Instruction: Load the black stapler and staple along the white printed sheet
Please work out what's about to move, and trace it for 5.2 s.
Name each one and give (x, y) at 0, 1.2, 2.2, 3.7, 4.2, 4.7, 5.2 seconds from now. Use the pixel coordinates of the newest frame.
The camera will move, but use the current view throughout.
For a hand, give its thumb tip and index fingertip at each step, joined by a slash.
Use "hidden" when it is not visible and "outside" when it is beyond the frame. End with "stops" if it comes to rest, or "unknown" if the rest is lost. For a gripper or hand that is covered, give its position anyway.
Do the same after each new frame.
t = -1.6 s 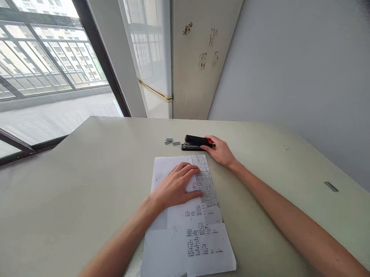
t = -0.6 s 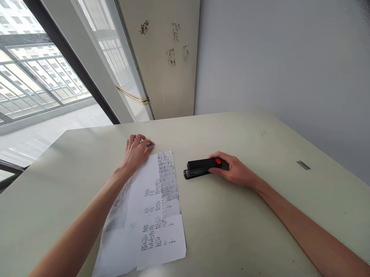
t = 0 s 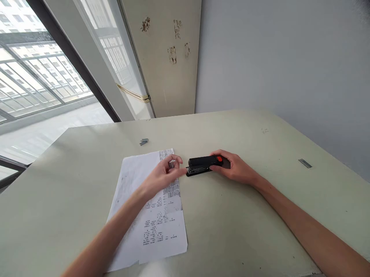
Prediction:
short strip of metal staples: (172, 164) hidden (160, 162) (176, 168) (179, 170) (179, 170) hidden
left hand: (186, 168)/(182, 167) (174, 177)/(171, 177) (162, 160)/(167, 158) (175, 166)/(178, 159) (179, 171)/(184, 166) (178, 171)/(184, 167) (176, 177)/(177, 173)

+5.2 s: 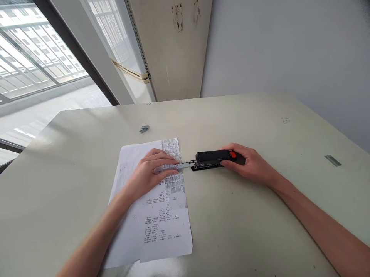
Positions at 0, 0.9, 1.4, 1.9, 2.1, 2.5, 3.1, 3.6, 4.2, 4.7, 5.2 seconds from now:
black stapler with red button: (217, 160) (209, 174) (211, 177) (215, 184) (214, 184) (217, 182) (209, 184) (199, 189) (199, 188) (202, 189) (202, 187)
white printed sheet: (150, 198) (150, 198) (151, 199) (138, 221) (139, 218) (159, 209) (162, 207) stops
left hand: (179, 172)/(180, 166) (189, 176)/(185, 174) (163, 261)/(167, 208) outside/(150, 274) outside/(155, 268) (158, 270)/(188, 248) (185, 240)/(196, 205) (197, 231)/(204, 199) (199, 228)/(206, 199) (199, 228)/(205, 198) (199, 227)/(205, 196)
right hand: (220, 161)/(219, 157) (213, 175)/(210, 170) (217, 179)/(212, 172) (220, 186)/(214, 177) (220, 187)/(214, 177) (220, 187)/(215, 177) (196, 155)/(195, 148) (178, 165)/(179, 160) (178, 167)/(179, 162) (181, 166)/(182, 161) (181, 165)/(182, 161)

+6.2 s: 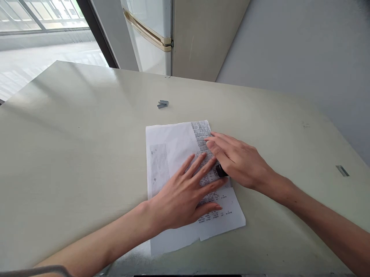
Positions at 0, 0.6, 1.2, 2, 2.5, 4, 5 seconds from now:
black stapler with red button: (223, 171) (220, 172) (257, 162) (238, 168) (238, 155) (237, 151) (311, 137)
white printed sheet: (187, 182) (187, 182) (187, 182) (187, 182) (160, 193) (164, 175) (271, 168)
left hand: (221, 208)/(227, 179) (222, 208)/(229, 178) (220, 203)/(226, 178) (209, 209)/(222, 188) (171, 210)/(191, 187) (188, 158)/(192, 129) (297, 172)/(310, 170)
right hand: (209, 144)/(203, 142) (208, 146)/(202, 143) (204, 150)/(197, 137) (240, 176)/(230, 163) (245, 161)/(239, 151) (268, 139)/(249, 145) (325, 151)/(329, 142)

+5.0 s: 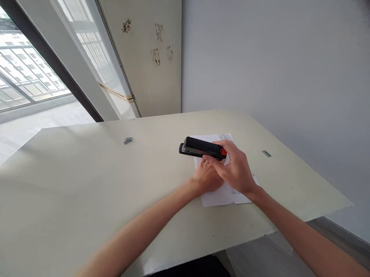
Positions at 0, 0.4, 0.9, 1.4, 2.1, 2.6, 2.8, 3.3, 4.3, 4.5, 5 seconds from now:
black stapler with red button: (203, 148) (199, 146) (161, 159) (164, 159) (162, 164) (154, 170) (158, 170) (155, 154) (140, 149) (140, 150) (134, 152)
white printed sheet: (223, 171) (234, 170) stops
short strip of metal staples: hidden hidden hidden hidden hidden (141, 166) (142, 169) (107, 171) hidden hidden (113, 172)
left hand: (226, 170)/(234, 166) (192, 166)/(198, 162) (136, 154)/(148, 150) (131, 150)/(144, 147) (130, 152)/(142, 149) (131, 156)/(135, 151) (134, 158)/(137, 154) (99, 161)/(105, 153) (110, 167)/(109, 157) (120, 168)/(121, 157) (114, 165)/(118, 162)
right hand: (207, 155)/(209, 149) (201, 152)/(205, 147) (164, 153)/(161, 162) (168, 156)/(162, 156) (165, 166)/(164, 157) (164, 180)/(147, 168) (166, 181)/(152, 169) (159, 150)/(160, 152) (136, 153)/(142, 151) (134, 154)/(141, 152) (131, 155)/(133, 142)

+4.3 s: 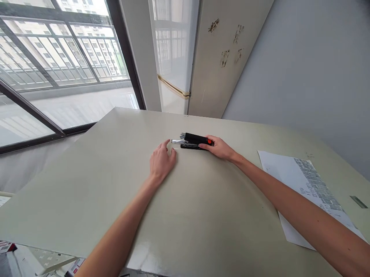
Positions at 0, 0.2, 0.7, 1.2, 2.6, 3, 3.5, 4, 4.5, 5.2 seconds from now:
white printed sheet: (299, 195) (299, 195) (299, 195) (299, 195) (303, 191) (301, 193) (293, 194) (270, 202) (237, 218) (213, 223)
short strip of metal staples: hidden hidden (172, 156) (214, 180) outside stops
left hand: (174, 150)/(174, 141) (181, 154)/(182, 144) (185, 151)/(184, 148) (216, 165)/(236, 167) (185, 199)/(182, 195) (184, 204)/(182, 198) (184, 204)/(182, 198) (183, 203)/(182, 197) (185, 203)/(182, 196) (190, 214)/(188, 187)
right hand: (199, 145)/(199, 144) (197, 145)/(198, 144) (197, 145)/(199, 133) (224, 187)/(217, 184) (317, 219)/(309, 199) (315, 221)/(307, 199) (308, 222)/(301, 201) (284, 234)/(276, 207) (286, 246)/(269, 213) (241, 266)/(231, 224)

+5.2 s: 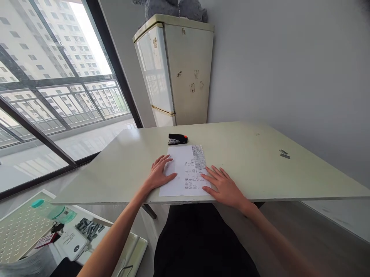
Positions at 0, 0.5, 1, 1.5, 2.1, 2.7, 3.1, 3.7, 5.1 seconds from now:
black stapler with red button: (178, 139) (178, 139) (178, 139) (174, 139) (212, 152) (224, 162) (224, 163) (225, 164) (224, 167)
white printed sheet: (186, 169) (184, 172) (183, 172) (183, 172) (183, 172) (183, 172) (178, 171) stops
left hand: (176, 174)/(174, 161) (168, 164)/(167, 158) (177, 139)/(175, 133) (173, 138)/(170, 134) (207, 150)/(209, 145) (191, 166)/(188, 154) (180, 164)/(181, 154) (180, 164)/(181, 155) (175, 138)/(174, 134)
right hand: (203, 188)/(200, 175) (209, 177)/(206, 168) (208, 177)/(205, 169) (208, 177)/(204, 170) (220, 162)/(223, 147) (226, 162)/(224, 156) (229, 160)/(223, 157) (239, 156)/(230, 158) (236, 155)/(230, 159)

